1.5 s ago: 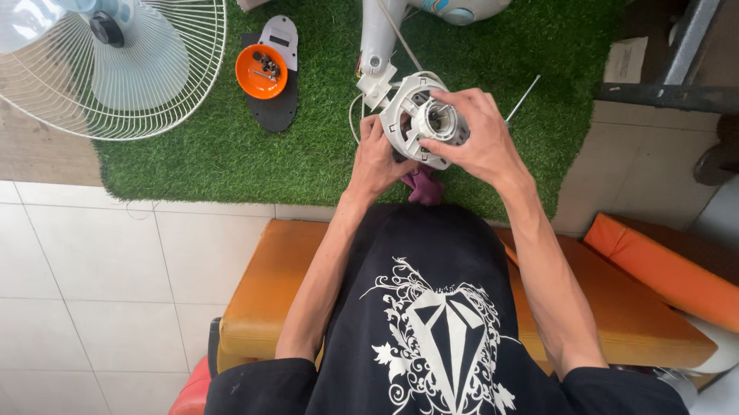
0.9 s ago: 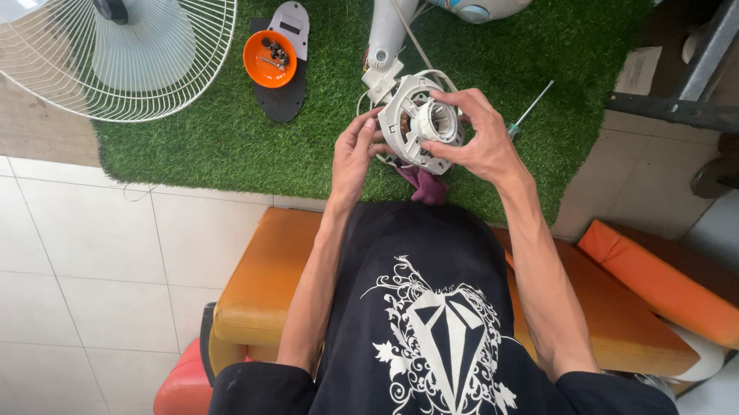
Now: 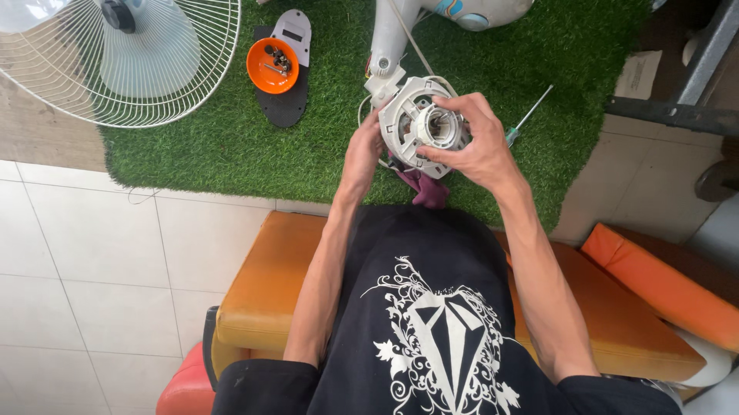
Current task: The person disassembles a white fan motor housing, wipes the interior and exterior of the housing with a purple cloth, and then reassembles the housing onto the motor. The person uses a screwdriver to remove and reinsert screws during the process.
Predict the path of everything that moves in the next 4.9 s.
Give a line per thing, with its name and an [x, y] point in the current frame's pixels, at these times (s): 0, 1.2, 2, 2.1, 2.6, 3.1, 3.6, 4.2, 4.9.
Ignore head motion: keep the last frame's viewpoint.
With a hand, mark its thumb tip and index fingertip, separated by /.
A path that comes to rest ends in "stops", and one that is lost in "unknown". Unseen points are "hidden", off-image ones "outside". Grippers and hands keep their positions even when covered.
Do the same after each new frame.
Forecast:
white plastic motor housing cover: [420, 127] [408, 127] [423, 139] [422, 139] [426, 137] [435, 128] [418, 147] [408, 153] [414, 150]
grey metal fan motor: [405, 131] hidden hidden hidden [411, 140] [404, 147] hidden hidden [408, 152]
left hand: [378, 121]/[389, 101] [388, 129]/[385, 105] [401, 143]/[402, 119] [389, 134]/[402, 119] [397, 147]/[397, 137] [384, 144]/[384, 146] [389, 107]/[381, 97] [361, 131]/[389, 144] [384, 139]/[388, 135]
right hand: [420, 155]/[436, 103] [399, 150]/[423, 103] [424, 167]/[433, 117] [423, 167]/[434, 118] [424, 161]/[444, 114] [423, 144]/[459, 109] [406, 171]/[436, 131] [408, 190]/[415, 147] [422, 188]/[419, 144]

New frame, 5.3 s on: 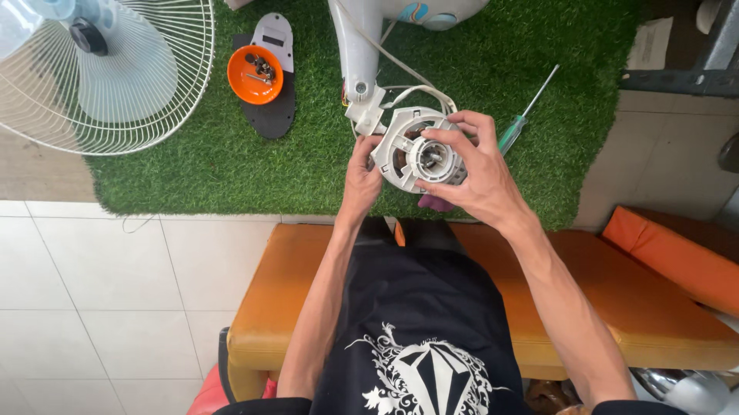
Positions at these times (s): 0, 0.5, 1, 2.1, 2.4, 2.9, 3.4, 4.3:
white plastic motor housing cover: [417, 150] [420, 145] [423, 150] [429, 136] [422, 144] [431, 153] [467, 186] [455, 193]
grey metal fan motor: [410, 150] [411, 148] hidden hidden hidden hidden [432, 135] [432, 135]
left hand: [391, 151]/[393, 141] [392, 152]/[394, 145] [396, 149]/[392, 136] [419, 148]/[404, 132] [398, 135]/[391, 123] [419, 158]/[409, 139] [462, 222]/[432, 177] [446, 238]/[446, 173]
right hand: [418, 191]/[426, 135] [426, 187]/[426, 135] [436, 183]/[423, 138] [426, 168]/[449, 115] [427, 184]/[439, 135] [434, 184]/[465, 123] [473, 222]/[505, 155] [459, 233]/[483, 165]

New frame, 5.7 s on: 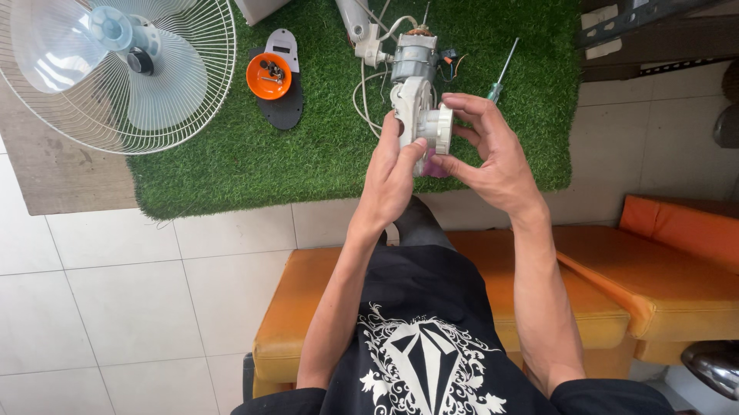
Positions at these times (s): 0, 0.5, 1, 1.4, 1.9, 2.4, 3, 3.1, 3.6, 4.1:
white plastic motor housing cover: [420, 124] [425, 128] [416, 135] [421, 137] [416, 135] [411, 129] [426, 104] [429, 98] [445, 87] [457, 64]
left hand: [419, 143]/[414, 108] [429, 149]/[427, 116] [416, 150]/[414, 125] [426, 158]/[421, 129] [410, 146]/[413, 117] [399, 134]/[409, 107] [421, 111]/[422, 85] [433, 108]/[433, 85] [439, 95]/[442, 71] [451, 62]/[455, 55]
right hand: [433, 162]/[448, 100] [447, 140]/[448, 121] [446, 121]/[445, 114] [445, 124]/[445, 148] [432, 155]/[444, 124] [429, 157]/[443, 114] [437, 122]/[454, 99] [451, 93]/[457, 118] [453, 113]/[471, 80] [471, 78]/[481, 50]

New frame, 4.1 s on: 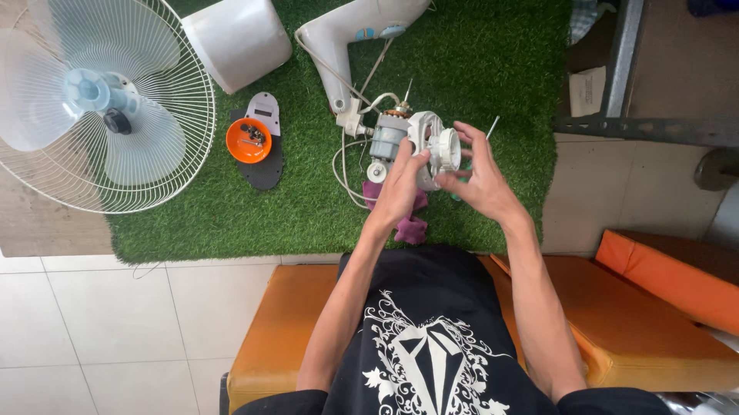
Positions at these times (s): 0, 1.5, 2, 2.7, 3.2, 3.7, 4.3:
white plastic motor housing cover: [432, 150] [486, 127] [451, 142] [418, 169] [401, 172] [397, 177] [399, 170]
grey metal fan motor: [389, 137] [393, 162] [389, 179] [393, 158] stops
left hand: [425, 153]/[431, 140] [403, 182]/[374, 143] [404, 191]/[383, 151] [397, 162]/[398, 158] [382, 164]/[379, 156] [380, 172]/[376, 168] [384, 167]/[376, 158]
right hand: [443, 168]/[456, 133] [514, 121]/[488, 110] [451, 140]/[471, 125] [411, 179]/[438, 153] [401, 193]/[424, 162] [396, 193]/[423, 167] [398, 184]/[425, 159]

